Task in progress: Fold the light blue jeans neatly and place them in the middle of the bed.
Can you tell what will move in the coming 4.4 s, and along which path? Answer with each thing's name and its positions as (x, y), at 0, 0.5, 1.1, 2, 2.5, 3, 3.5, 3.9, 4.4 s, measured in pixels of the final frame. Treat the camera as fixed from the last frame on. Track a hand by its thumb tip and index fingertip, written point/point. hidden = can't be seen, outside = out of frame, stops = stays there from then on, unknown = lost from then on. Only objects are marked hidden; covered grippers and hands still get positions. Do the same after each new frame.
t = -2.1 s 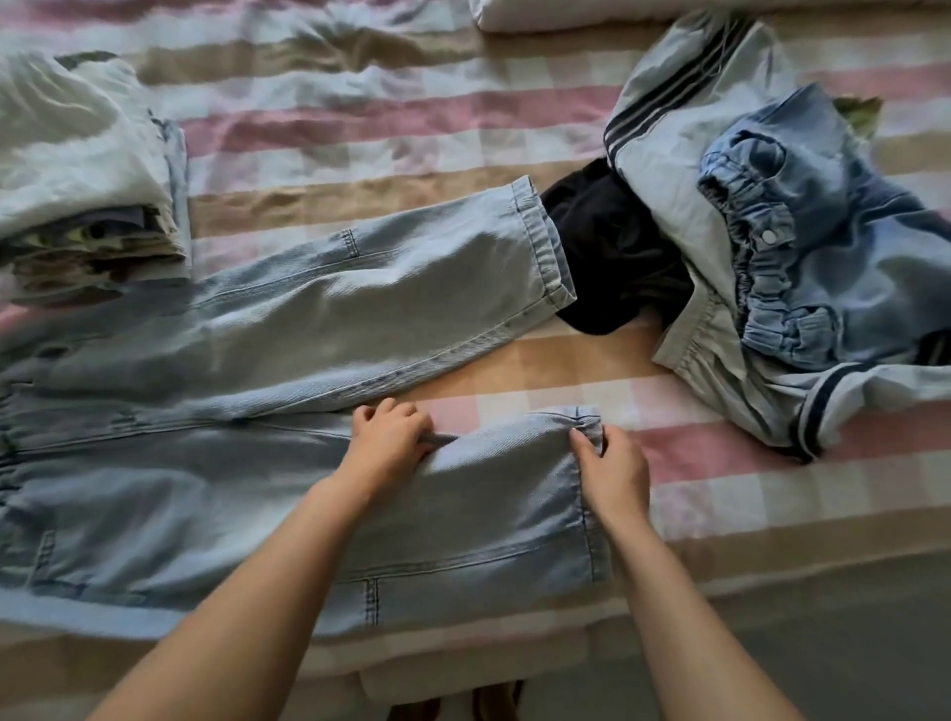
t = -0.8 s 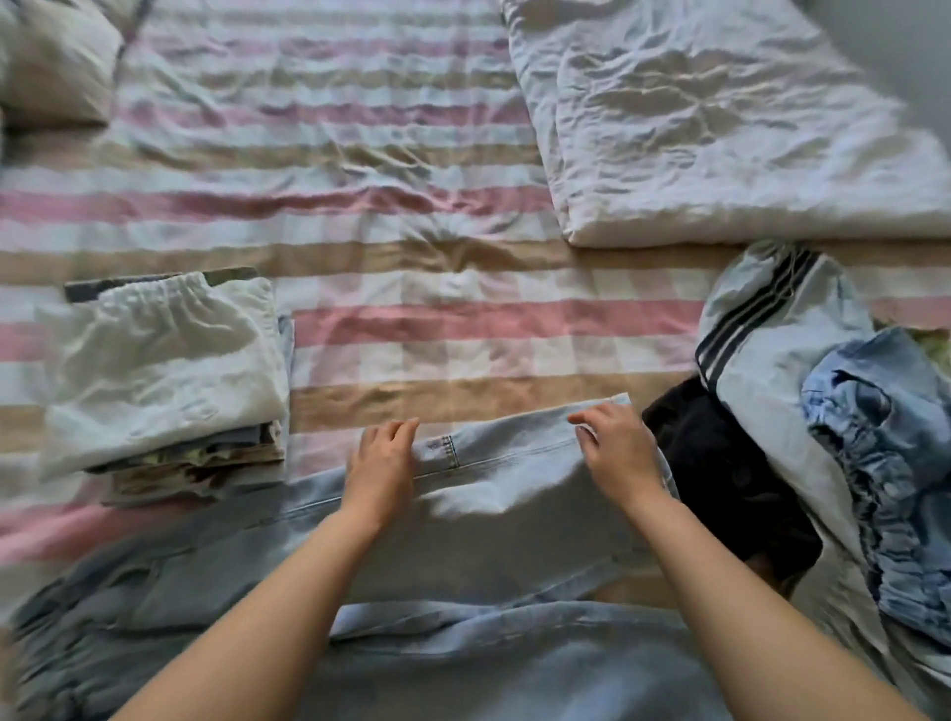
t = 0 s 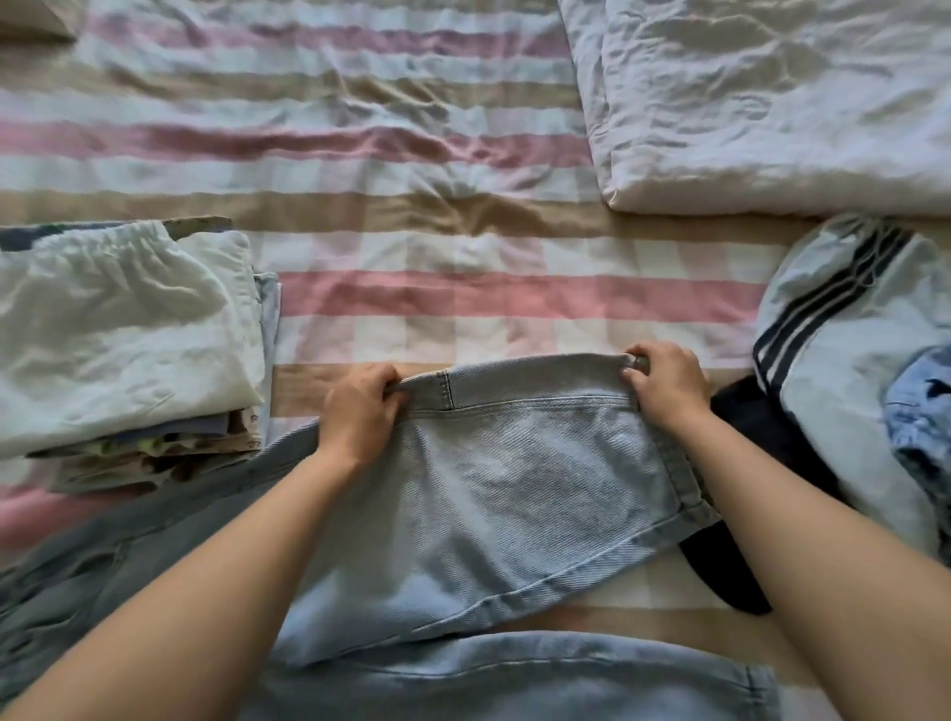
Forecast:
light blue jeans: (386, 595) outside outside outside outside outside outside outside outside
left hand: (399, 386)/(395, 382) (368, 618)/(372, 616) outside outside (774, 686)/(767, 647) (666, 714)/(673, 675) outside outside outside
right hand: (623, 363)/(625, 350) (747, 575)/(750, 563) outside outside outside outside outside outside outside

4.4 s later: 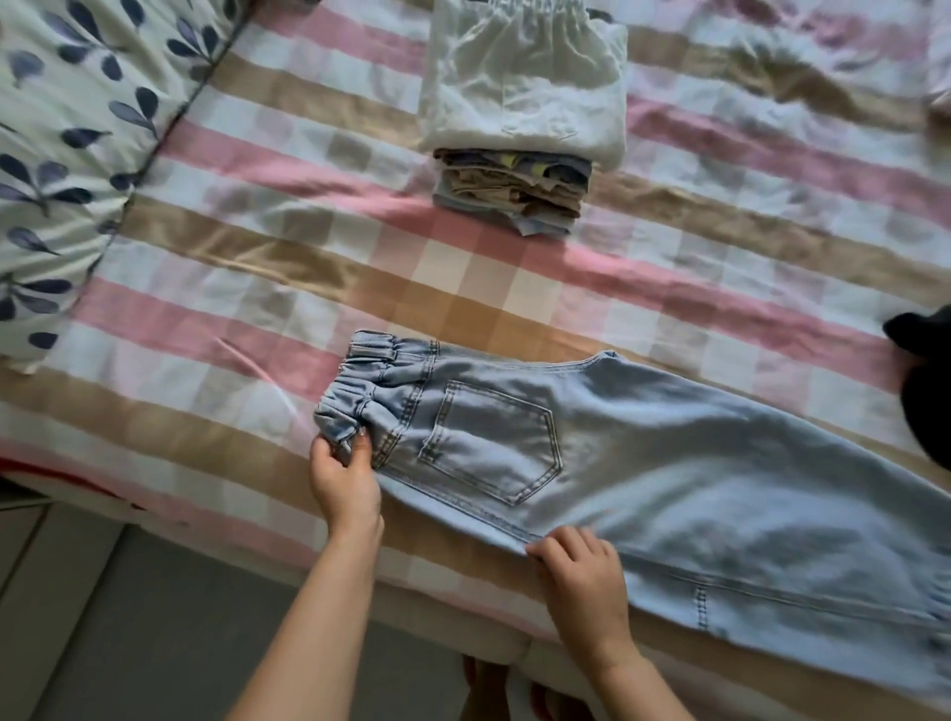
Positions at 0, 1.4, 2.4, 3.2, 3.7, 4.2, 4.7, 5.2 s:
light blue jeans: (639, 491) (650, 450) (700, 484) (762, 510) (755, 519) (781, 523) (756, 482) (645, 485)
left hand: (361, 431)/(350, 422) (474, 369)/(459, 324) (540, 445)/(539, 402) (661, 472)/(661, 417) (891, 592)/(896, 559) outside/(927, 556) (755, 464)/(770, 443) (574, 436)/(562, 386)
right hand: (536, 561)/(537, 562) (527, 397)/(551, 355) (517, 400)/(524, 393) (698, 483)/(721, 441) (935, 624)/outside (913, 630)/(945, 619) (747, 560)/(768, 493) (529, 566)/(537, 514)

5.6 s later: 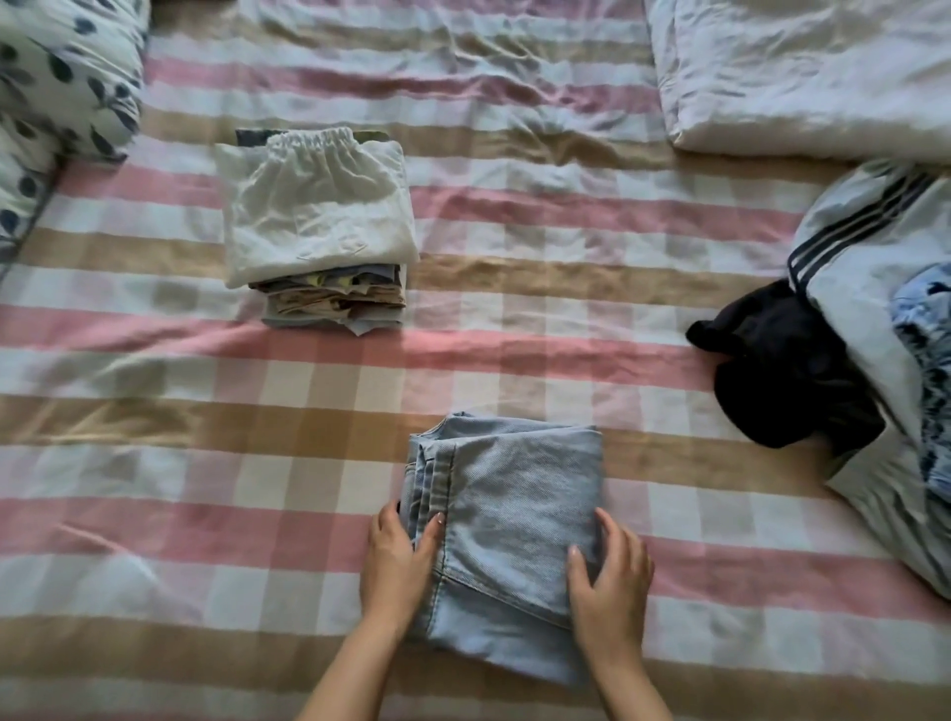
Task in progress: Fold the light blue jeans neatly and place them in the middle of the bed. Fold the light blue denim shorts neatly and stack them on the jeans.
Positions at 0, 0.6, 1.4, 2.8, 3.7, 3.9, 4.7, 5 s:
light blue jeans: (505, 543) (544, 448) (541, 256) stops
ripped blue denim shorts: (927, 357) (927, 357) (927, 357) outside outside outside (748, 472) (734, 472)
left hand: (437, 514)/(398, 498) (479, 432)/(462, 412) (493, 237)/(473, 241) (943, 408)/(923, 391) outside/(931, 371) (831, 398)/(778, 361) (520, 451)/(502, 443) (548, 414)/(545, 411)
right hand: (575, 544)/(591, 513) (601, 444)/(611, 434) (592, 235)/(601, 246) (948, 475)/outside outside (930, 425)/(871, 432) (521, 614)/(531, 546) (551, 577)/(530, 555)

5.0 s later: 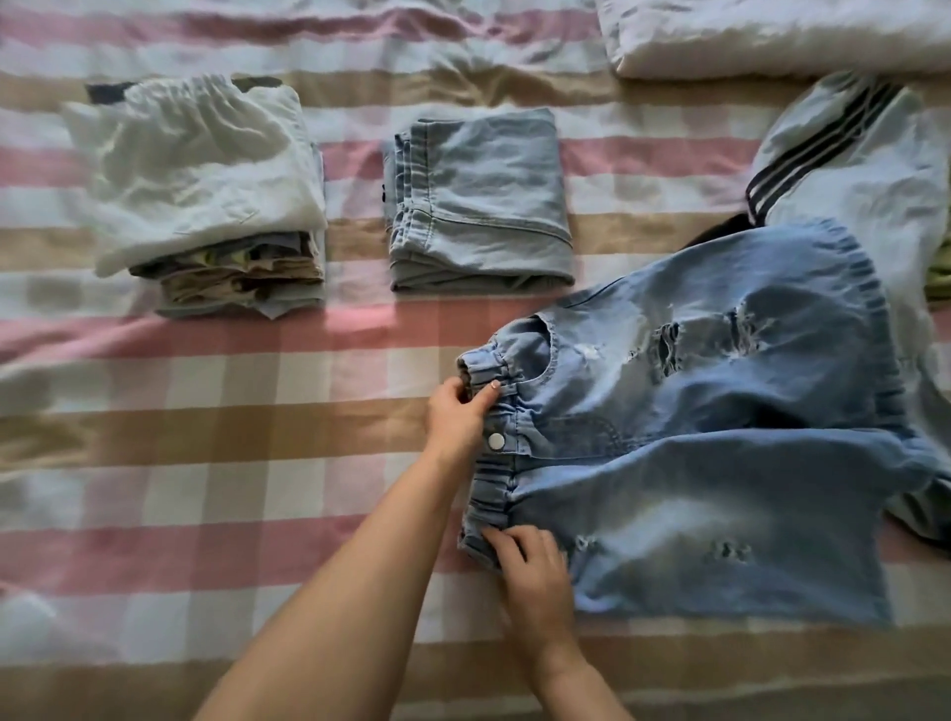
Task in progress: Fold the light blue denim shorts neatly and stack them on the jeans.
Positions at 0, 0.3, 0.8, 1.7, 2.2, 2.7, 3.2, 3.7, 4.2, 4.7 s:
ripped blue denim shorts: (691, 431) (583, 444) (497, 461) (487, 470) (498, 471) (498, 432) (497, 379) (502, 379) (514, 491) (482, 523)
left hand: (495, 385)/(491, 382) (396, 391)/(389, 375) (292, 421)/(265, 399) (612, 702)/(618, 682) (615, 468)/(612, 463) (431, 303)/(416, 294) (426, 231)/(407, 260) (443, 265)/(434, 251) (440, 416)/(437, 423) (438, 610)/(429, 614)
right hand: (505, 564)/(484, 541) (403, 589)/(392, 564) (296, 600)/(283, 560) (674, 633)/(672, 651) (673, 454)/(667, 436) (602, 279)/(626, 271) (625, 224)/(626, 233) (613, 234)/(612, 227) (718, 461)/(739, 435) (688, 677)/(660, 635)

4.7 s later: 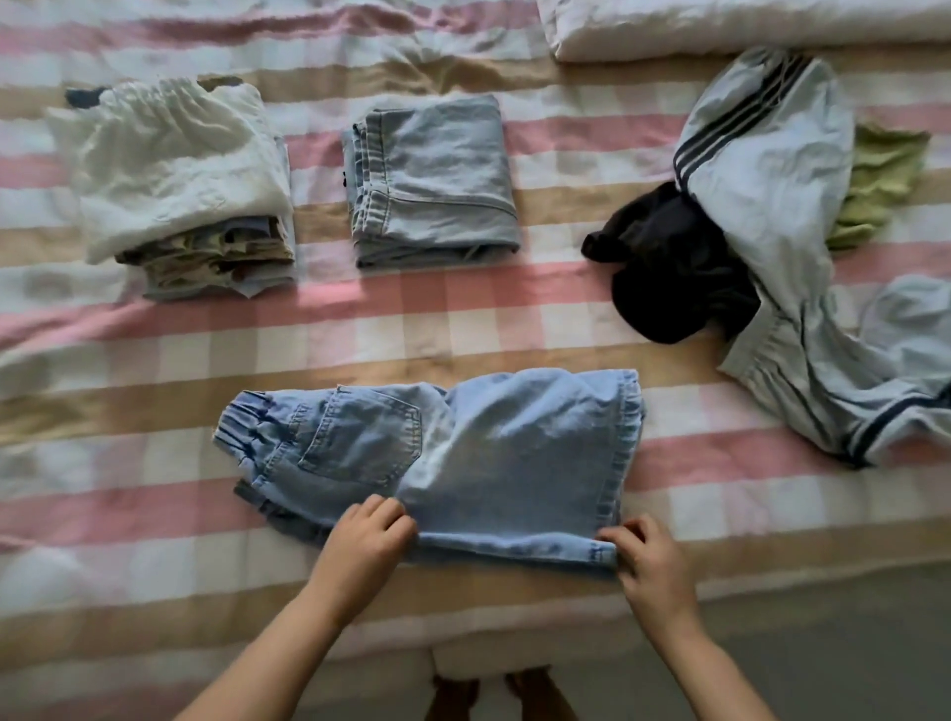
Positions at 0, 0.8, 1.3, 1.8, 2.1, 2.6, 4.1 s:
ripped blue denim shorts: (446, 464) (460, 480) (478, 442) (485, 438) (462, 466) (466, 445) (453, 424)
left hand: (407, 534)/(400, 539) (507, 407)/(515, 394) (530, 350)/(526, 336) (532, 367)/(534, 358) (520, 415)/(526, 421) (507, 359)/(505, 346) (314, 379)/(314, 376)
right hand: (626, 577)/(601, 544) (652, 406)/(632, 424) (619, 348)/(623, 341) (600, 353)/(610, 338) (617, 472)/(583, 446) (603, 349)/(606, 359) (439, 404)/(431, 389)

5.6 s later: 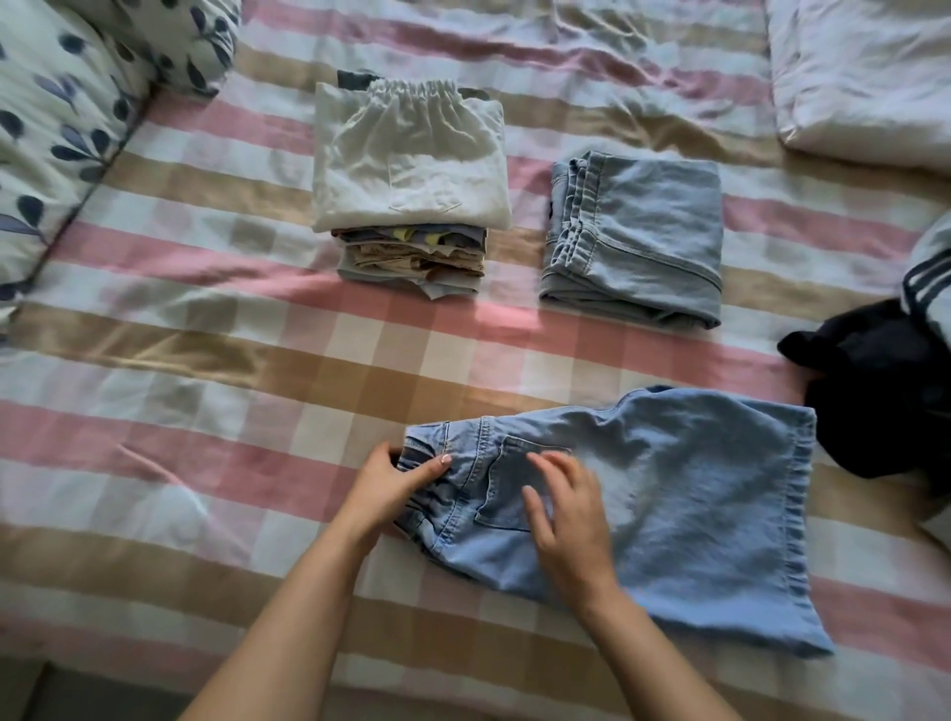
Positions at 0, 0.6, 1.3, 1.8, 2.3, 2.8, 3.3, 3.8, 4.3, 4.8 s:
ripped blue denim shorts: (624, 513) (724, 507) (712, 507) (689, 509) (696, 485) (677, 202) (645, 220) (651, 210) (639, 224) (653, 218)
left hand: (449, 461)/(424, 458) (626, 526)/(670, 503) (757, 497)/(749, 437) (627, 486)/(599, 451) (637, 440)/(645, 448) (614, 146)/(616, 133) (598, 201)/(566, 183) (569, 274)/(561, 253) (557, 284)/(564, 269) (647, 268)/(633, 263)
right hand: (525, 483)/(529, 453) (678, 521)/(684, 493) (790, 513)/(799, 461) (764, 515)/(804, 509) (766, 514)/(798, 491) (749, 201)/(774, 190) (718, 210)/(735, 231) (654, 147)/(651, 138) (601, 131)/(607, 143) (686, 221)/(713, 177)

